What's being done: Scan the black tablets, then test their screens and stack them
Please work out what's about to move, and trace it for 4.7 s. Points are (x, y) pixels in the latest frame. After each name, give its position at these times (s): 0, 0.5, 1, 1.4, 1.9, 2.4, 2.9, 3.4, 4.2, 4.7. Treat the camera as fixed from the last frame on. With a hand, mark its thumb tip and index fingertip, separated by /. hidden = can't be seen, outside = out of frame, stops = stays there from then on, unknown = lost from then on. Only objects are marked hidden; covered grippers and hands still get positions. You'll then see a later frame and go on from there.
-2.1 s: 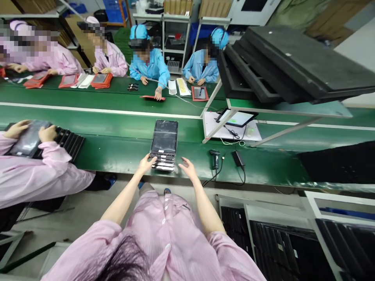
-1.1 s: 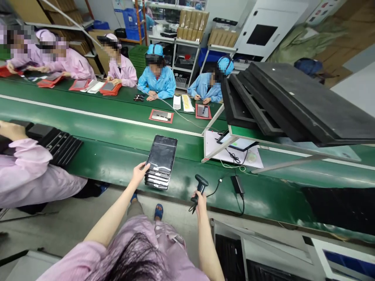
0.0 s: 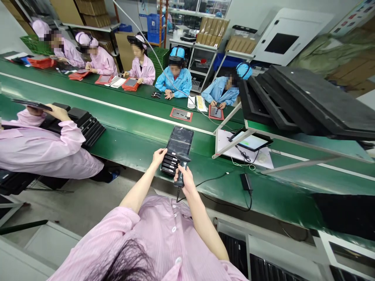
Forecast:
black barcode scanner: (182, 169) (182, 172) (180, 175) (178, 178) (178, 179) (178, 181) (178, 180) (175, 180) (215, 175) (215, 178)
right hand: (176, 164)/(180, 166) (177, 168)/(180, 170) (175, 172)/(180, 174) (174, 175)/(178, 177) (173, 177)/(177, 178) (174, 178)/(178, 180) (174, 179)/(177, 180) (169, 182)/(173, 183) (215, 179)/(217, 176) (183, 166)/(191, 156)

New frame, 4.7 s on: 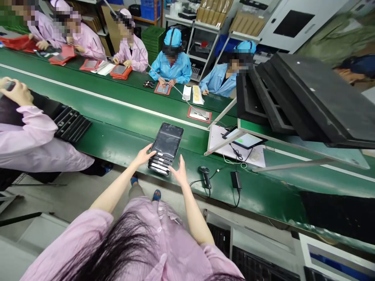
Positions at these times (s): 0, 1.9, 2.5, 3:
black tablet: (167, 142) (166, 147) (166, 149) (165, 152)
left hand: (156, 152)/(155, 145) (155, 166)/(154, 155) (155, 170)/(153, 158) (154, 170)/(153, 164)
right hand: (169, 166)/(179, 155) (161, 167)/(174, 155) (159, 171)/(169, 160) (161, 172)/(168, 166)

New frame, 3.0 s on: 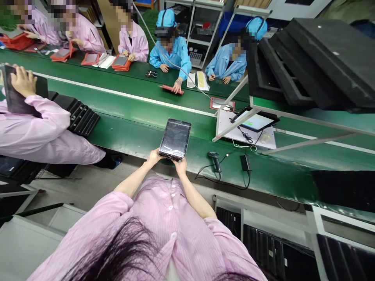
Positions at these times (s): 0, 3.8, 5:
black tablet: (175, 139) (202, 147) (202, 144)
left hand: (166, 157)/(164, 151) (172, 143)/(173, 147) (164, 156)/(165, 152)
right hand: (173, 158)/(178, 153) (209, 143)/(212, 142) (172, 159)/(182, 150)

